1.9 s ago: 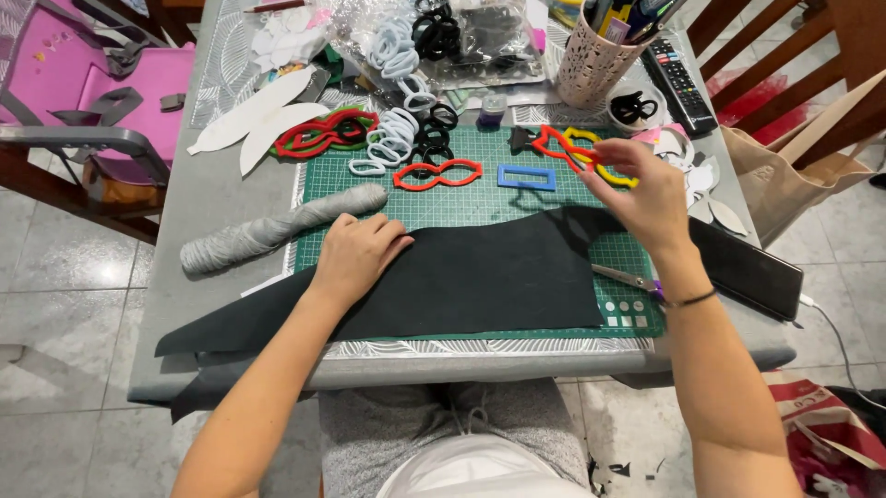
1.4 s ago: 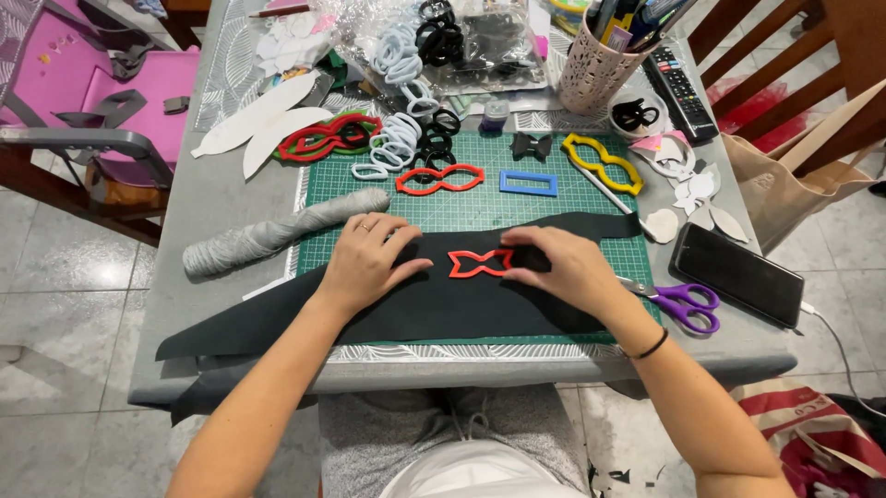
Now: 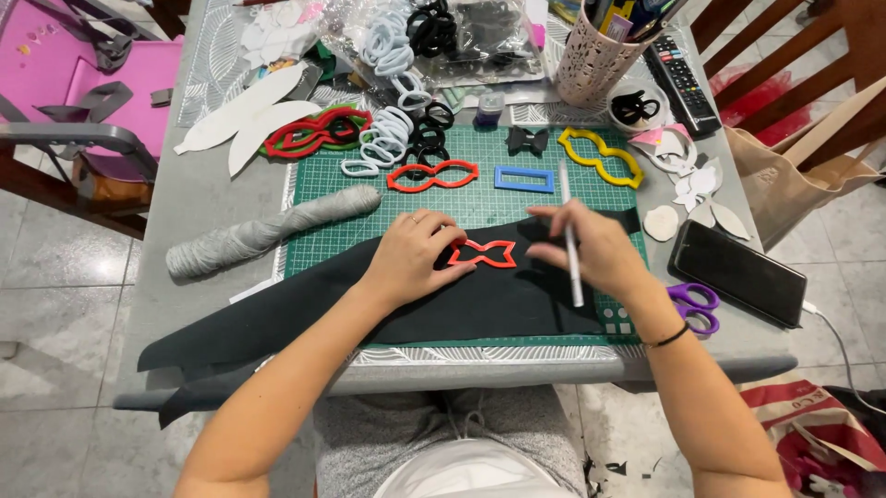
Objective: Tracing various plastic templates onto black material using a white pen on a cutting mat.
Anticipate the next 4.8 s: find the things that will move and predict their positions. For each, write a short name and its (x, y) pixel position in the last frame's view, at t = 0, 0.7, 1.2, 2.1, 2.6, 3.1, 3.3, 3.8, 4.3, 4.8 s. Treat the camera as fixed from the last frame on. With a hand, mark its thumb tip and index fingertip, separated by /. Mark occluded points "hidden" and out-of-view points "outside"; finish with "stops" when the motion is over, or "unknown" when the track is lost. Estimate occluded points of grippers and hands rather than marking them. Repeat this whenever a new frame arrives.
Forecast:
white pen: (570, 241) (551, 241) (548, 249) (556, 248) (549, 253) (560, 249) (576, 225) (524, 224) (522, 232) (522, 234)
right hand: (526, 249)/(554, 230) (513, 256)/(540, 242) (514, 267)/(541, 252) (520, 268)/(547, 250) (517, 266)/(541, 255) (530, 244)/(525, 233) (558, 216)/(528, 222) (474, 239)/(494, 235) stops

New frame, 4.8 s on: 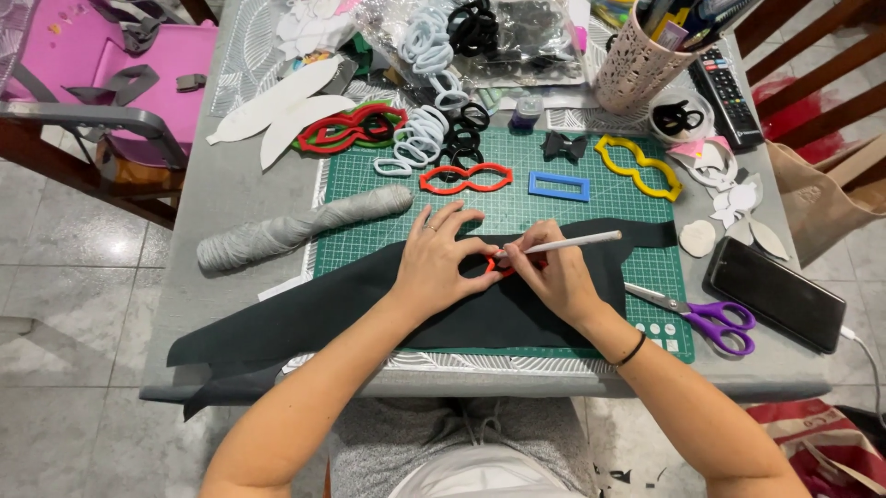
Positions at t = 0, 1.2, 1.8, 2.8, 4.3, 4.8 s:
white pen: (559, 245) (562, 236) (568, 222) (589, 228) (584, 237) (585, 230)
right hand: (507, 247)/(524, 247) (511, 244)/(527, 247) (518, 240)/(534, 242) (545, 252)/(558, 247) (547, 257)/(559, 250) (546, 251)/(560, 243)

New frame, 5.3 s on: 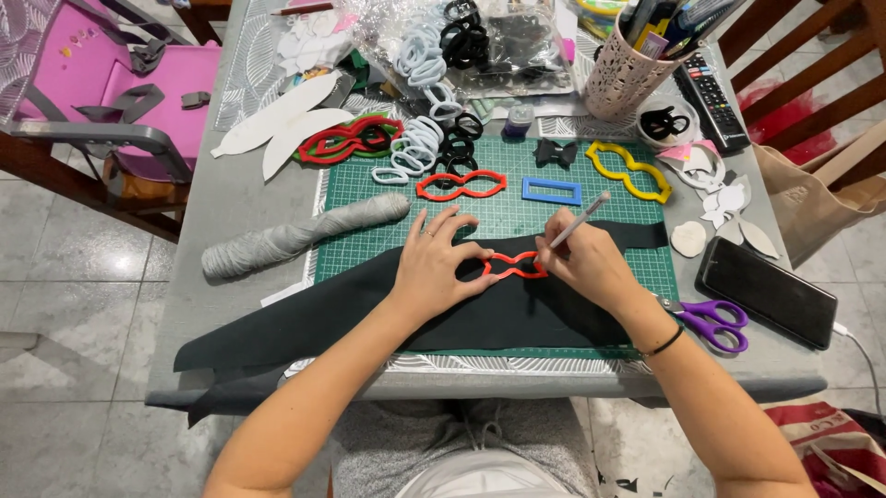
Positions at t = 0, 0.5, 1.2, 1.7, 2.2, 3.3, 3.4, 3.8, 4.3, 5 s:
white pen: (573, 225) (573, 227) (572, 227) (556, 233) (558, 236) (538, 242) (542, 241) (563, 230) (588, 221) (572, 228)
right hand: (538, 249)/(551, 239) (539, 249)/(553, 244) (534, 246)/(549, 239) (518, 252)/(532, 244) (514, 251)/(527, 247) (494, 257)/(508, 253) (503, 253)/(514, 252) (518, 248)/(533, 244) (538, 240)/(554, 237) (536, 248)/(550, 243)

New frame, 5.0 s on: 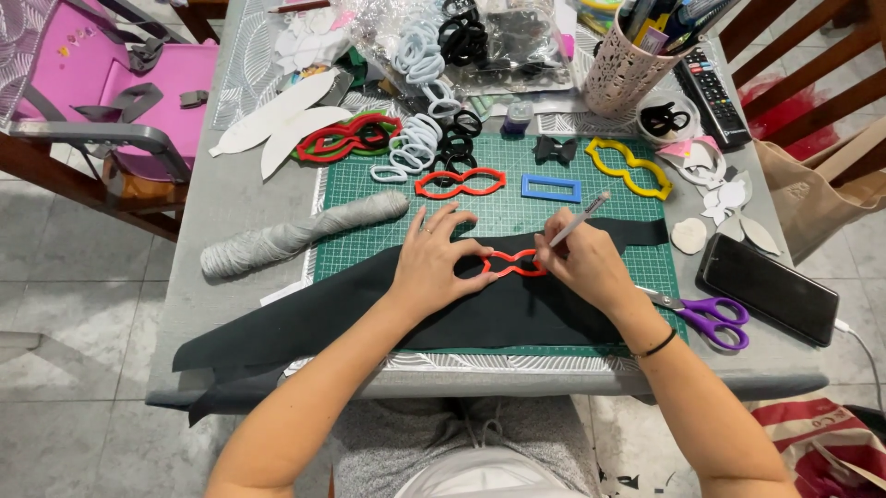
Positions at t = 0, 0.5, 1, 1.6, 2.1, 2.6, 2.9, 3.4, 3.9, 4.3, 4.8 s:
red bow template with notched ends: (512, 263) (513, 262) (513, 261) (510, 262) (501, 233) (491, 209) (504, 271) (509, 280) stops
white pen: (573, 225) (575, 233) (577, 233) (561, 227) (700, 221) (648, 292) (629, 298) (586, 297) (583, 295) (580, 298) (597, 299)
left hand: (496, 277)/(488, 253) (495, 277)/(487, 253) (494, 277)/(487, 252) (497, 275)/(488, 252) (483, 255)/(475, 231) (473, 233)/(465, 213) (486, 286)/(476, 262) (492, 291)/(485, 266) stops
right hand: (537, 246)/(551, 241) (538, 256)/(553, 249) (541, 260)/(554, 250) (516, 248)/(529, 246) (644, 197)/(661, 197) (625, 250)/(615, 232) (612, 263)/(599, 248) (544, 289)/(542, 261) (541, 290)/(538, 269) (541, 290)/(538, 270) (564, 278)/(552, 252)

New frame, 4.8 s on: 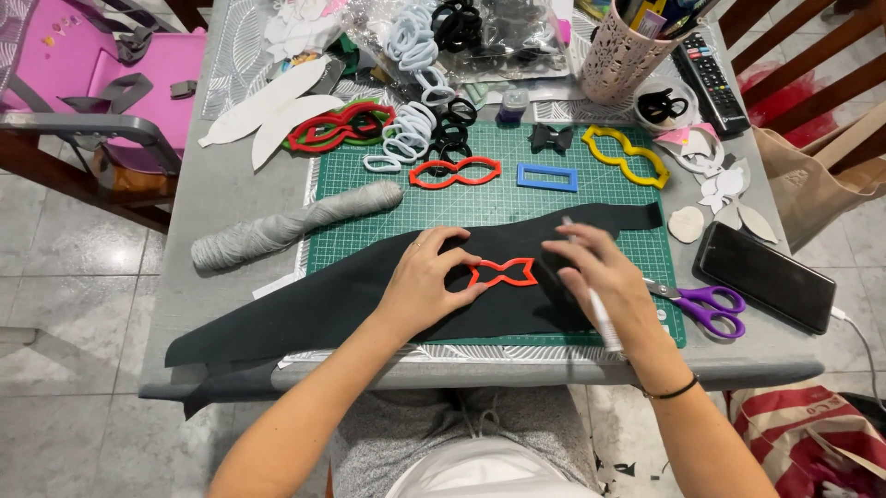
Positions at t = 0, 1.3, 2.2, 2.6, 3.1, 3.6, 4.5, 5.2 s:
white pen: (592, 290) (547, 262) (548, 255) (546, 258) (545, 262) (555, 269) (568, 262) (585, 257)
right hand: (559, 269)/(548, 244) (495, 259)/(512, 263) (495, 258)/(513, 262) (493, 264)/(511, 267) (492, 261)/(510, 264) (508, 261)/(524, 270) (514, 259)/(533, 265) (542, 250)/(555, 259)

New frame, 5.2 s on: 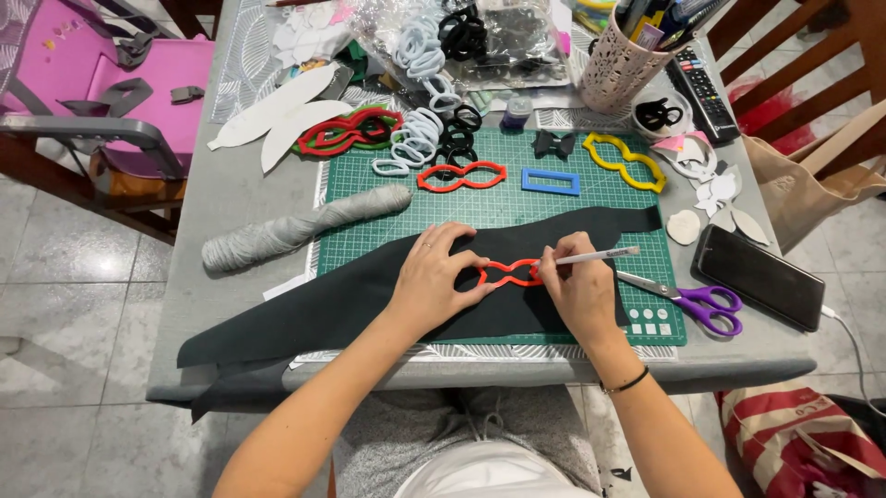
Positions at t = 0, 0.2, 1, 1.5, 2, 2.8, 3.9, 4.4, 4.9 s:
red bow template with notched ends: (508, 273) (506, 274) (506, 273) (507, 272) (508, 272) (503, 272) (506, 273) (505, 273) (485, 275)
white pen: (587, 257) (572, 260) (581, 257) (585, 264) (585, 262) (554, 251) (569, 234) (555, 241) (527, 244)
right hand: (545, 251)/(558, 259) (522, 256)/(540, 265) (540, 255)/(555, 263) (543, 263)/(555, 273) (539, 262)/(553, 269) (507, 263)/(521, 260) (532, 262)/(544, 258) (518, 263)/(533, 260) (488, 269)/(501, 262)

